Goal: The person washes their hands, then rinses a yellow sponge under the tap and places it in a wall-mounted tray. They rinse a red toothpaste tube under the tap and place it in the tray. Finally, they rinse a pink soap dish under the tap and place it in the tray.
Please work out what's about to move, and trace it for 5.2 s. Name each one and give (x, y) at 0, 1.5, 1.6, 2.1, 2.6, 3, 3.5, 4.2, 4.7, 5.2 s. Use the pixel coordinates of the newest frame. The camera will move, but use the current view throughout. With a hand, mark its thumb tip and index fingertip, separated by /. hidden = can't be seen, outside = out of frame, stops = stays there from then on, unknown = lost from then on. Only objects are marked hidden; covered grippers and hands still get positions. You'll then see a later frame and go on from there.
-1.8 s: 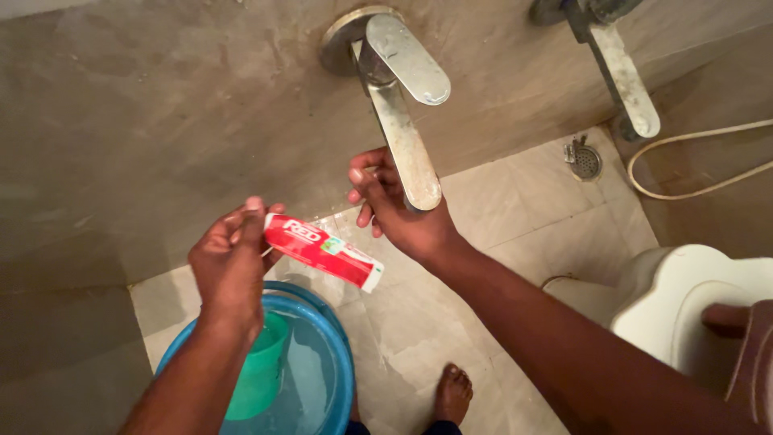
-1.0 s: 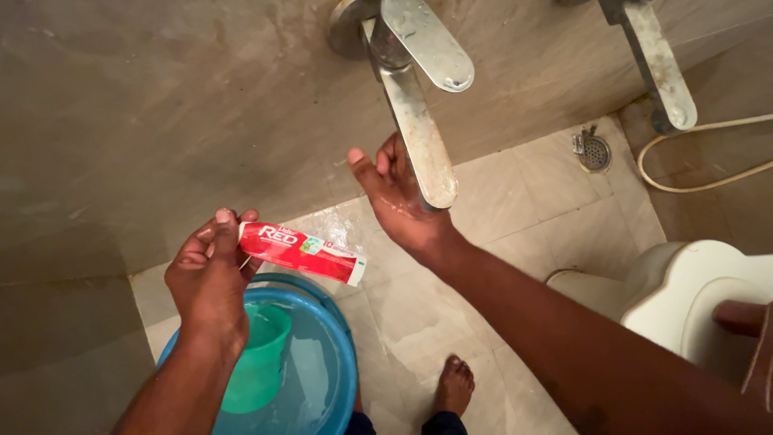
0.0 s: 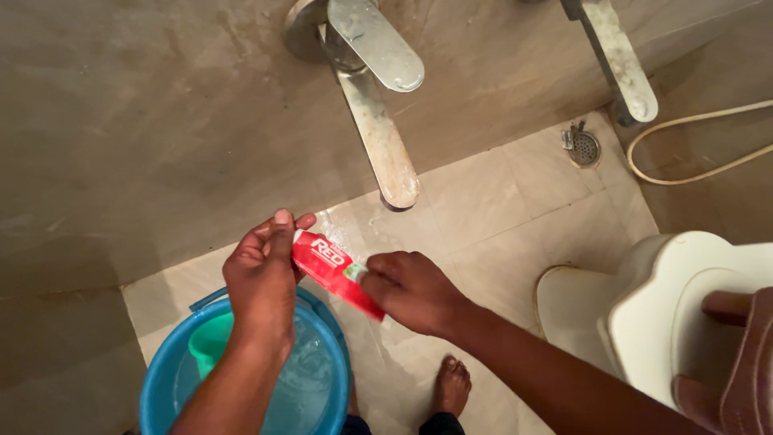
red toothpaste tube: (339, 274) (455, 249) (463, 246) (452, 250) (363, 237) (335, 257) (376, 225) (390, 235) (380, 236) (384, 244)
left hand: (283, 214)/(297, 218) (417, 153)/(418, 148) (430, 147)/(423, 159) (405, 178)/(395, 175) (326, 188)/(341, 197) (302, 193)/(328, 209) (338, 174)/(359, 178) (342, 164)/(367, 167) (327, 164)/(351, 164) (343, 173)/(368, 176)
right hand: (363, 278)/(376, 289) (444, 232)/(442, 246) (456, 229)/(447, 237) (445, 248)/(434, 241) (401, 221)/(389, 228) (323, 170)/(345, 170) (373, 234)/(385, 215) (415, 268)/(401, 256) (396, 267)/(391, 268) (386, 248)/(392, 281)

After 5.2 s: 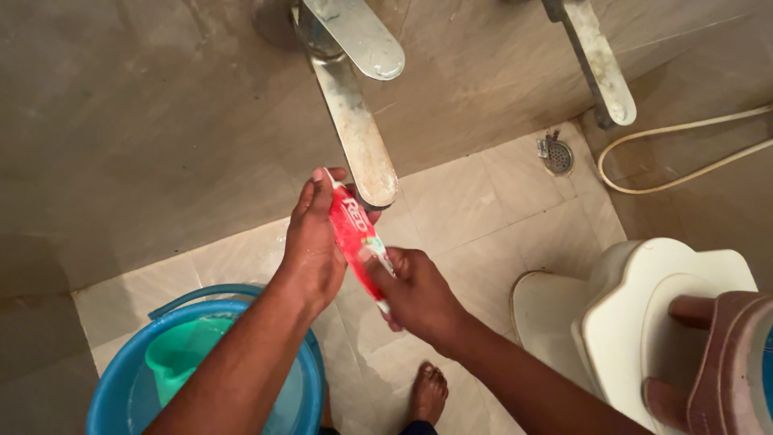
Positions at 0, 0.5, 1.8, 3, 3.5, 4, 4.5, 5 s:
red toothpaste tube: (360, 247) (345, 248) (336, 272) (326, 274) (329, 283) (308, 261) (269, 250) (294, 245)
left hand: (318, 171)/(345, 176) (291, 183)/(321, 183) (281, 201)/(313, 203) (277, 223)/(308, 224) (279, 219)/(309, 223) (252, 205)/(281, 200) (196, 200)/(224, 190) (230, 196)/(262, 189)
right hand: (362, 251)/(368, 286) (357, 238)/(353, 251) (306, 264)/(306, 267) (321, 252)/(312, 275) (306, 274)/(302, 278) (337, 219)/(334, 246) (309, 168)/(315, 166) (298, 259)/(309, 287)

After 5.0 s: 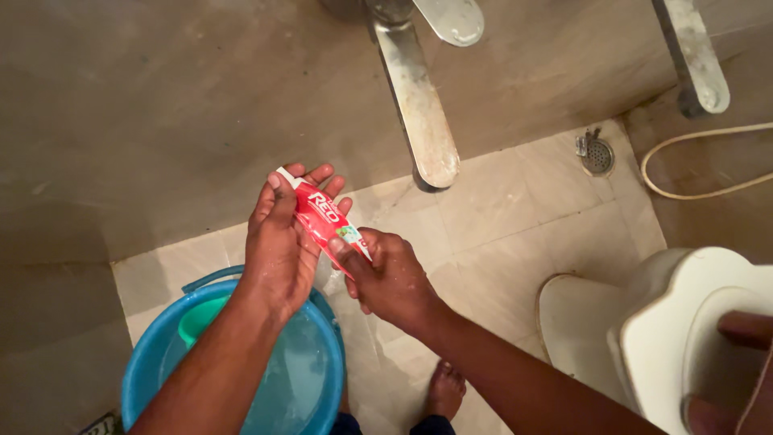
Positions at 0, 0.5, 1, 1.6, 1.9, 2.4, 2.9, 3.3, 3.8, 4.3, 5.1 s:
red toothpaste tube: (331, 228) (333, 243) (334, 243) (345, 247) (353, 253) (369, 271) (356, 263) (366, 260) (391, 234) (412, 216) (488, 311)
chrome tap lever handle: (447, 11) (447, 11) (447, 11) (447, 11) (447, 11) (447, 11) (447, 11) (447, 11) (447, 11) (447, 11) outside
left hand: (272, 174)/(301, 169) (271, 191)/(297, 184) (278, 200)/(300, 191) (291, 198)/(316, 194) (310, 204)/(336, 203) (328, 207)/(355, 213) (329, 221)/(334, 207) (329, 211)/(345, 190) (380, 190)/(376, 166) (370, 121)/(391, 133) (479, 22)/outside
right hand: (334, 242)/(343, 272) (363, 254)/(352, 254) (355, 253)/(354, 251) (340, 249)/(341, 255) (356, 235)/(367, 278) (366, 234)/(372, 280) (351, 300)/(362, 245) (357, 271)/(362, 268) (379, 220)/(382, 209) (399, 186)/(402, 192) (462, 282)/(458, 279)

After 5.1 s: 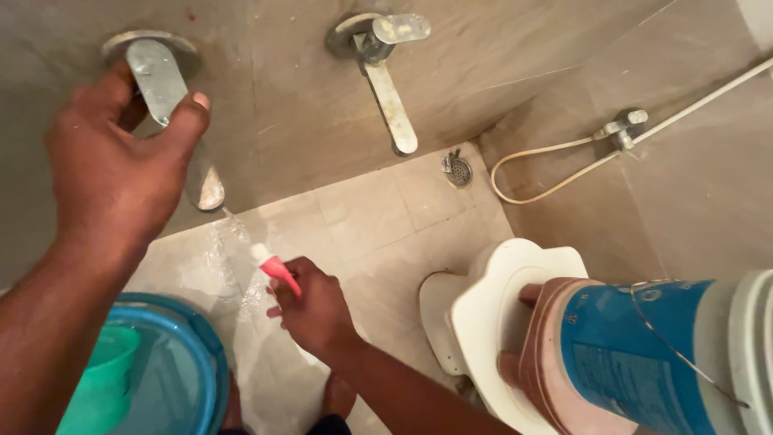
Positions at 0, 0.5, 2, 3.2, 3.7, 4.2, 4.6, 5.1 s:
red toothpaste tube: (290, 296) (391, 415) hidden hidden hidden hidden hidden hidden
chrome tap lever handle: (157, 80) (175, 92) stops
left hand: (197, 106)/(168, 79) (264, 317)/(261, 301) unknown
right hand: (272, 277)/(277, 277) (366, 405)/(352, 384) unknown

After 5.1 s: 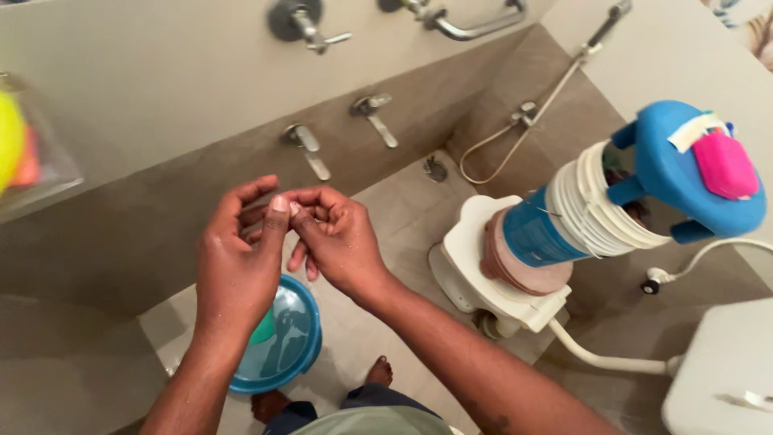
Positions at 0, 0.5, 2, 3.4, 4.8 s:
left hand: (279, 203)/(272, 189) (475, 216)/(484, 232) (676, 209)/(668, 202) (772, 134)/(766, 125) (752, 140)/(753, 116)
right hand: (294, 208)/(283, 204) (465, 224)/(456, 259) (695, 236)/(702, 231) outside (750, 163)/outside

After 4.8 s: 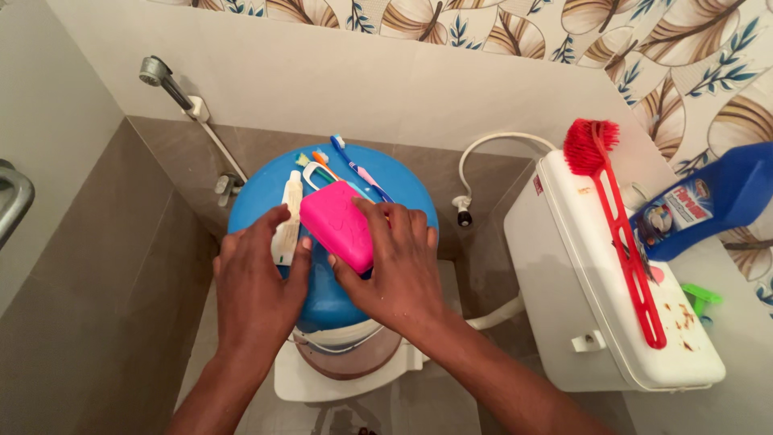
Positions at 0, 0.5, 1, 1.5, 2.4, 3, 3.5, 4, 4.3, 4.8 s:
pink soap dish lid: (342, 225) (227, 286) outside outside outside outside outside outside outside outside
pink perforated soap dish base: hidden (197, 312) outside outside outside outside outside outside outside outside
left hand: (309, 242)/(285, 209) (158, 300)/(225, 257) outside/(96, 414) outside outside outside outside outside outside outside
right hand: (335, 262)/(361, 197) (196, 358)/(224, 254) outside/(55, 398) outside outside outside outside outside outside outside

